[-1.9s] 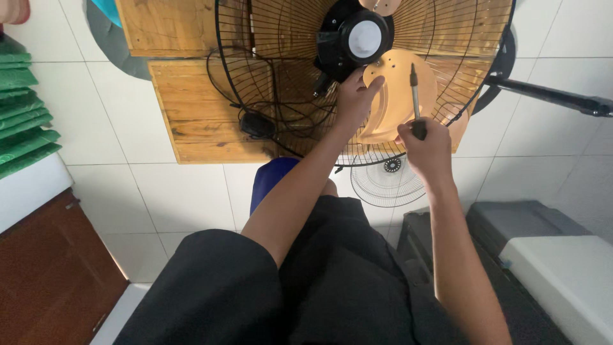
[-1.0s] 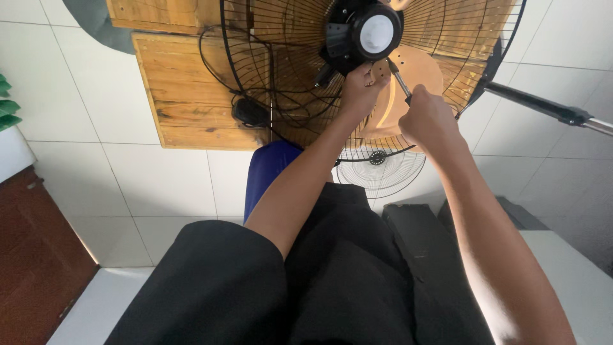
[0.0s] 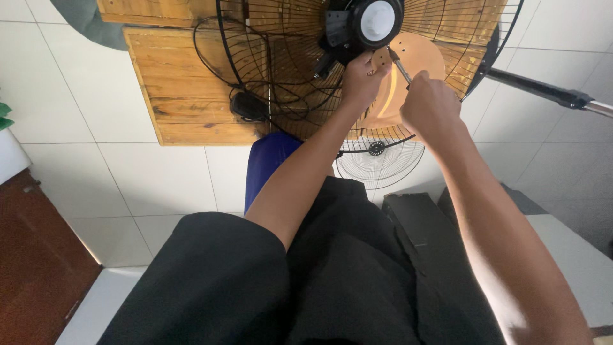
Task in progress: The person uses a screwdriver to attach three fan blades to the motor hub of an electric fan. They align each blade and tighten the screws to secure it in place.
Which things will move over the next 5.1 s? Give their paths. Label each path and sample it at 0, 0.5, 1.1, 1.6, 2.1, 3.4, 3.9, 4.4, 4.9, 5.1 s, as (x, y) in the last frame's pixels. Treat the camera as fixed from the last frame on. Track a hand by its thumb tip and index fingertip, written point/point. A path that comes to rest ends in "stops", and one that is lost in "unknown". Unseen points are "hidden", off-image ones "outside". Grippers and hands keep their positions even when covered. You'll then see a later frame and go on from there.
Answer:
black-handled screwdriver: (406, 78) (395, 69) (400, 71) (456, 91) (463, 73) (489, 26) (489, 28) (487, 28) (518, 51) (461, 96)
tan fan blade: (408, 77) (397, 71) (393, 72) (408, 64) (408, 64) (425, 58) (422, 58) (423, 56) (420, 61) (424, 64)
left hand: (390, 66)/(386, 52) (382, 59)/(375, 51) (381, 58)/(375, 48) (432, 113)/(436, 93) (441, 93)/(438, 84) (410, 54)/(414, 39) (407, 50)/(408, 45) (408, 49)/(409, 40) (379, 55)/(363, 44) (396, 49)/(395, 41)
right hand: (416, 103)/(423, 92) (397, 75)/(396, 85) (387, 88)/(393, 92) (437, 94)/(430, 88) (448, 84)/(435, 76) (462, 47)/(471, 36) (460, 49)/(469, 38) (462, 51)/(466, 43) (505, 69)/(511, 60) (460, 113)/(461, 99)

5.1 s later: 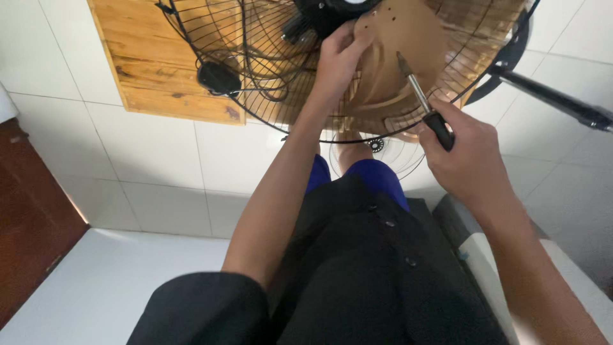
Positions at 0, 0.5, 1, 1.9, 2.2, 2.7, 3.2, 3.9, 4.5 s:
black-handled screwdriver: (423, 101) (368, 83) (359, 74) (369, 79) (378, 81) (408, 55) (418, 66) (401, 3) outside
tan fan blade: (398, 56) (402, 47) (399, 48) (405, 41) (409, 31) (409, 31) (409, 31) (426, 25) (430, 9)
left hand: (367, 34)/(370, 24) (365, 37)/(368, 31) (364, 34)/(369, 27) (343, 45)/(355, 24) (328, 47)/(341, 36) (370, 59)/(377, 57) (382, 66)/(389, 62) (363, 39)/(365, 23) (378, 25)/(381, 19)
right hand: (419, 122)/(423, 105) (371, 110)/(372, 80) (359, 101)/(363, 74) (367, 103)/(372, 71) (372, 103)/(382, 68) (377, 77)/(384, 69) (394, 72)/(389, 76) (384, 28)/(388, 31) (385, 8)/(389, 13)

